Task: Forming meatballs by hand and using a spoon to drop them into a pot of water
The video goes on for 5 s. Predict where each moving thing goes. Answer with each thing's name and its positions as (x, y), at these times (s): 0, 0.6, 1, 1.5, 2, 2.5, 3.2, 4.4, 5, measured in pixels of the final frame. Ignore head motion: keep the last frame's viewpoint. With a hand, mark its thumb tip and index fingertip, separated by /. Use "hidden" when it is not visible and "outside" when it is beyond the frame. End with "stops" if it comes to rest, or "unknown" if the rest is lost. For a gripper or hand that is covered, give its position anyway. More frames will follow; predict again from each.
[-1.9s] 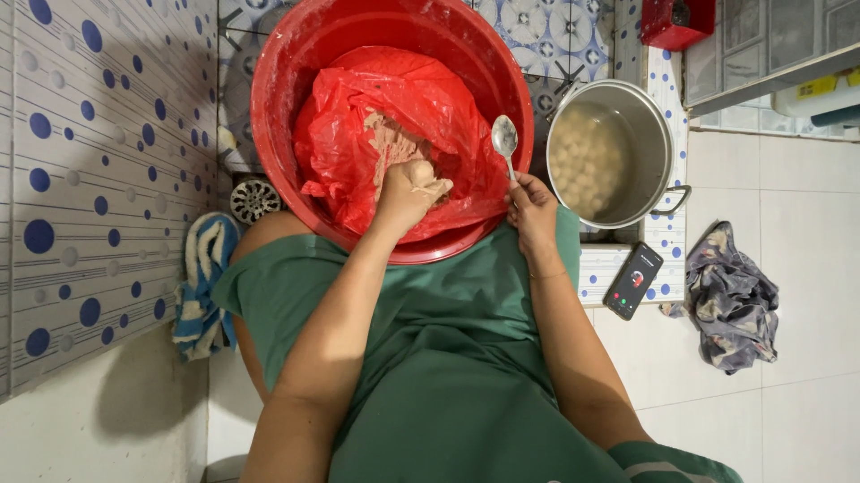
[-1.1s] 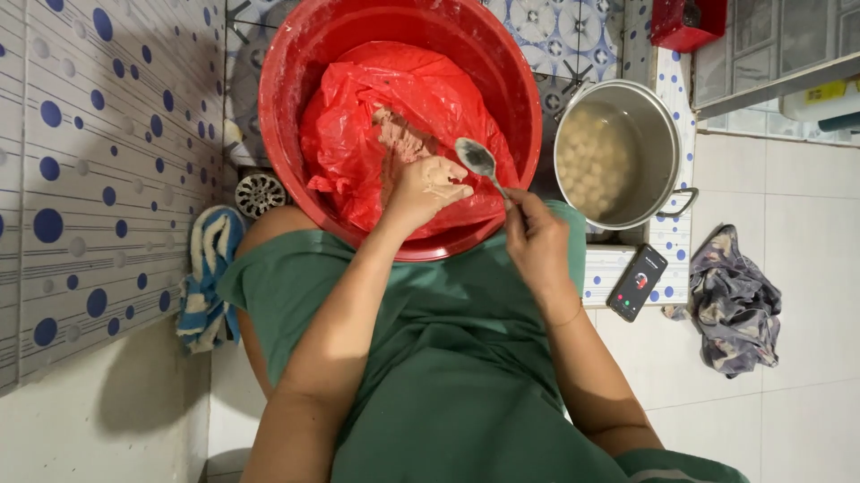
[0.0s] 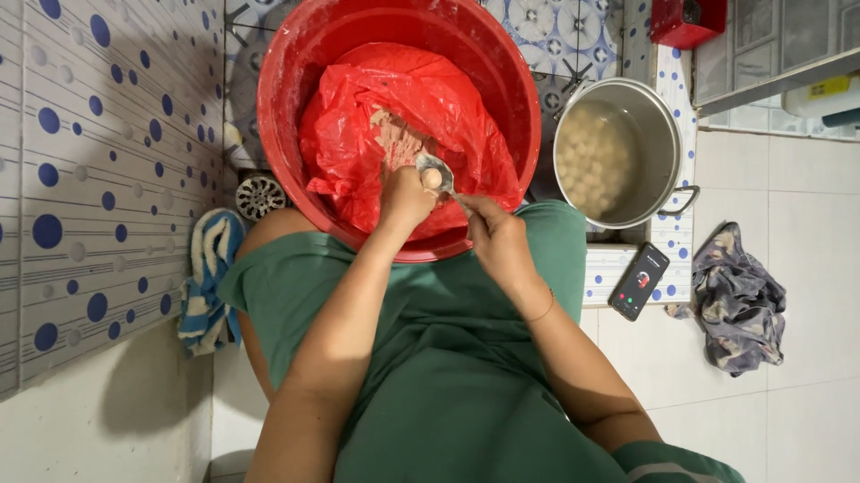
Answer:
metal spoon: (443, 184) (518, 169) (618, 170) (612, 158) (527, 133) (527, 128) (530, 128) (540, 125) (539, 128)
raw meatball: (431, 177) (511, 162) (612, 163) hidden hidden hidden hidden hidden hidden
left hand: (436, 190)/(428, 186) (428, 193)/(424, 194) (430, 199)/(422, 199) (433, 200)/(423, 201) (434, 204)/(421, 202) (408, 166)/(403, 154) (378, 161)/(368, 160) (444, 148)/(441, 153) (461, 153)/(441, 139)
right hand: (471, 213)/(459, 200) (537, 201)/(529, 192) (624, 198)/(620, 185) (619, 191)/(616, 179) (536, 168)/(531, 155) (536, 162)/(530, 149) (538, 162)/(533, 149) stops

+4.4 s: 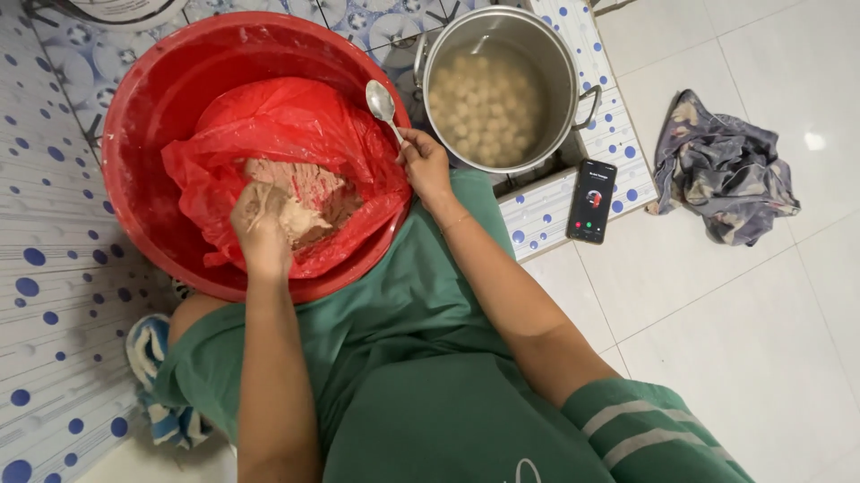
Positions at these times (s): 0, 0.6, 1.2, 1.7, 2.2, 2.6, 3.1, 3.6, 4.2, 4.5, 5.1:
raw meatball: hidden hidden (247, 210) (252, 211) (249, 214) (245, 212) (259, 213) (248, 215) (267, 211) stops
left hand: (284, 189)/(282, 197) (288, 194)/(264, 189) (307, 199)/(259, 182) (283, 198)/(279, 191) (297, 198)/(278, 213) (242, 190)/(274, 214) (299, 207)/(280, 220) (241, 197)/(272, 221) (310, 210)/(290, 213) (306, 201)/(282, 208) (305, 206)/(283, 194)

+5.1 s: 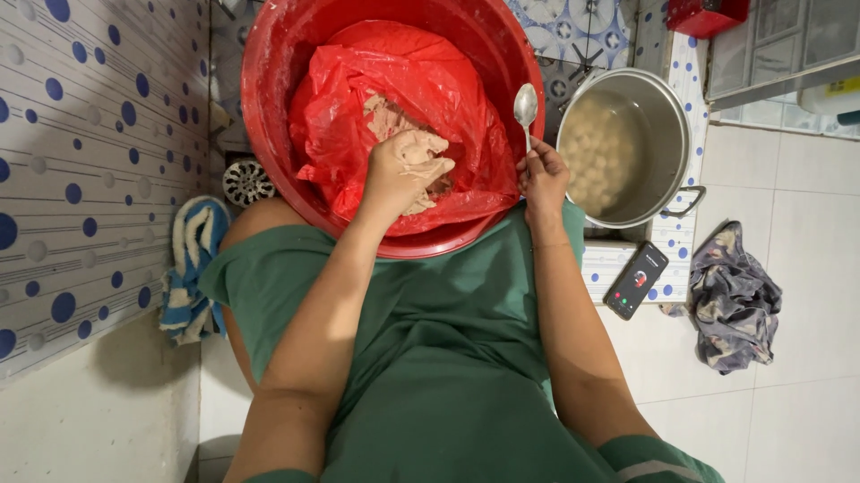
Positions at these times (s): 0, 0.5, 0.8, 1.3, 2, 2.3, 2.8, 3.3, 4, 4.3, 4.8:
metal spoon: (525, 117) (539, 115) (517, 129) (464, 136) (445, 149) (446, 163) (608, 149) (635, 130) (641, 124) (650, 123) (590, 129)
raw meatball: (417, 148) (415, 144) (422, 136) (423, 138) (430, 146) (438, 156) (602, 139) (630, 122) hidden hidden hidden
left hand: (452, 167)/(437, 146) (449, 145)/(431, 152) (460, 133)/(447, 136) (452, 150)/(432, 160) (441, 153)/(433, 158) (437, 155)/(433, 155) (441, 163)/(435, 164) (437, 162)/(427, 170) (433, 160)/(421, 168) (431, 147)/(417, 156) (413, 184)/(407, 157)
right hand: (534, 152)/(529, 138) (546, 156)/(541, 140) (535, 175)/(529, 156) (499, 182)/(481, 158) (478, 186)/(462, 170) (483, 196)/(473, 183) (617, 185)/(614, 171) (642, 155)/(638, 143) (645, 150)/(642, 138) (652, 154)/(650, 142) (588, 169)/(587, 179)

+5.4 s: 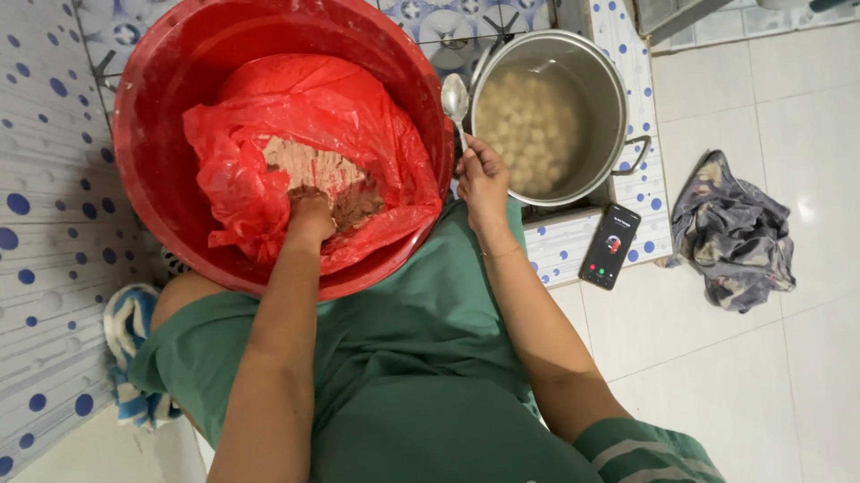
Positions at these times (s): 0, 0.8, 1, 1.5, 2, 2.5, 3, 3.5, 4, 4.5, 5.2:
left hand: (329, 223)/(317, 202) (342, 176)/(336, 182) (323, 168)/(308, 169) (347, 177)/(322, 170) (354, 188)/(331, 185) (357, 202)/(344, 186) (362, 197)/(335, 203) (357, 199)/(343, 182) (363, 196)/(337, 203) (354, 198)/(341, 176) (364, 191)/(340, 186)

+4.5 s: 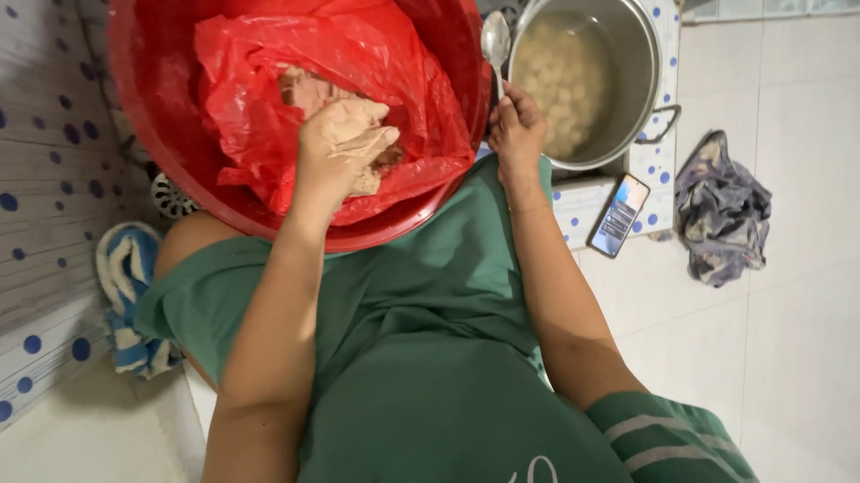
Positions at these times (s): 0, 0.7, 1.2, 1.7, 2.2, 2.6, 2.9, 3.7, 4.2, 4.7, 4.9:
metal spoon: (496, 54) (495, 62) (498, 61) (496, 62) (428, 90) (377, 101) (359, 109) (407, 145) (586, 111) (579, 81) (511, 77)
raw meatball: (347, 119) (352, 119) (361, 110) (361, 118) (355, 119) (353, 122) (350, 119) (397, 139) (580, 103) hidden hidden
left hand: (388, 138)/(376, 112) (397, 133)/(372, 123) (402, 123)/(392, 101) (403, 125)/(357, 141) (403, 139)/(378, 112) (389, 136)/(363, 144) (384, 131)/(365, 143) (363, 142)/(368, 145) (367, 144)/(364, 146) (363, 132)/(358, 137) (365, 123)/(347, 125)
right hand: (506, 98)/(502, 84) (504, 102)/(498, 86) (507, 101)/(502, 84) (507, 102)/(502, 87) (466, 148)/(458, 123) (434, 157)/(413, 130) (417, 163)/(393, 135) (446, 178)/(436, 164) (599, 143)/(594, 133) (593, 119)/(588, 107) (531, 124)/(528, 116)

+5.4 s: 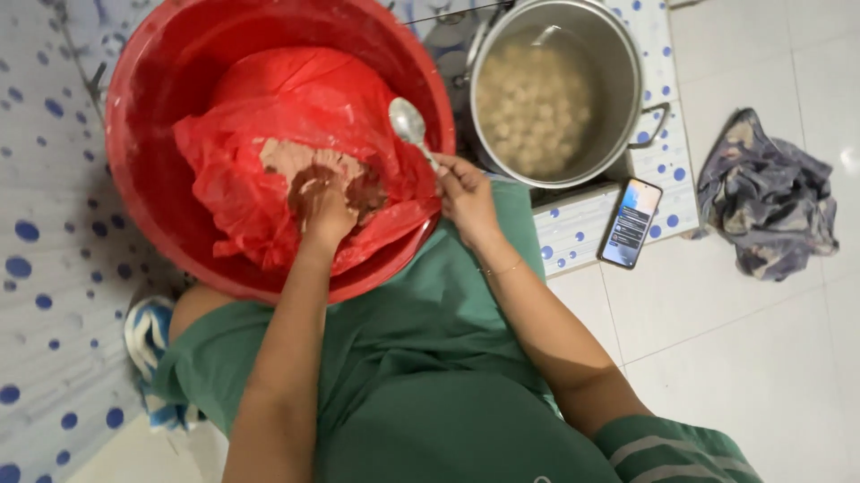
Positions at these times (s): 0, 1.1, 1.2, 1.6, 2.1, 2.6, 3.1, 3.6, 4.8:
metal spoon: (414, 133) hidden hidden (624, 135) (458, 187) (459, 185) (453, 179) (455, 177) (449, 173)
left hand: (353, 208)/(340, 187) (351, 197)/(358, 186) (345, 194)/(342, 170) (303, 189)/(310, 207) (301, 202)/(284, 208) (332, 212)/(304, 217) (304, 199)/(315, 215) (335, 219)/(312, 223) (329, 227)/(318, 238)
right hand: (443, 170)/(433, 159) outside outside (613, 204)/(600, 204) (479, 228)/(472, 212) (479, 225)/(472, 211) (474, 222)/(467, 207) stops

